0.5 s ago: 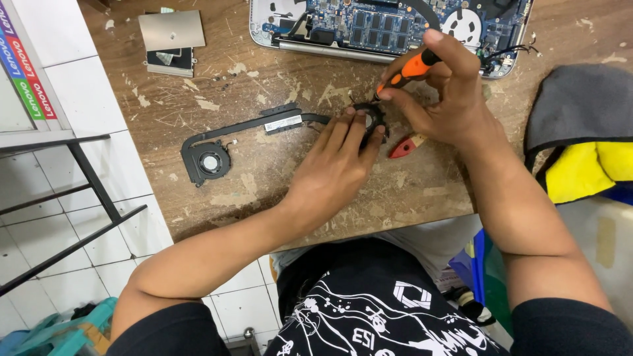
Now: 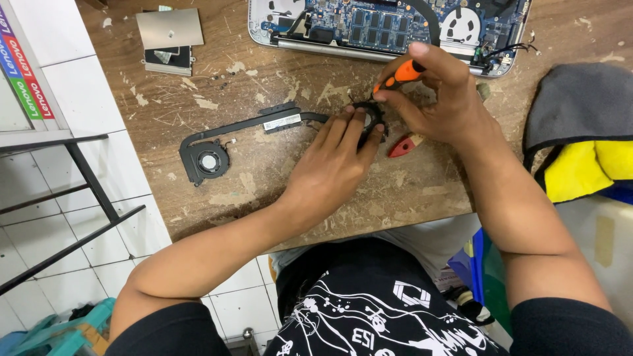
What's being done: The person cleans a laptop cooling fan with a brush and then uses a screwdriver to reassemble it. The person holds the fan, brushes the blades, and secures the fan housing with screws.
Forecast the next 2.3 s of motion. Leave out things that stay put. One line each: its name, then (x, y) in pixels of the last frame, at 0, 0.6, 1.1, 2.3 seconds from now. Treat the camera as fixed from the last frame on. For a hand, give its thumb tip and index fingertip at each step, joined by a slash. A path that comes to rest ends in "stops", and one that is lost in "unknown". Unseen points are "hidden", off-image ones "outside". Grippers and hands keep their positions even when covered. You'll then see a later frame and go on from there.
right hand: (379, 94)/(414, 54) (380, 100)/(412, 57) (380, 101)/(413, 58) (377, 105)/(409, 66)

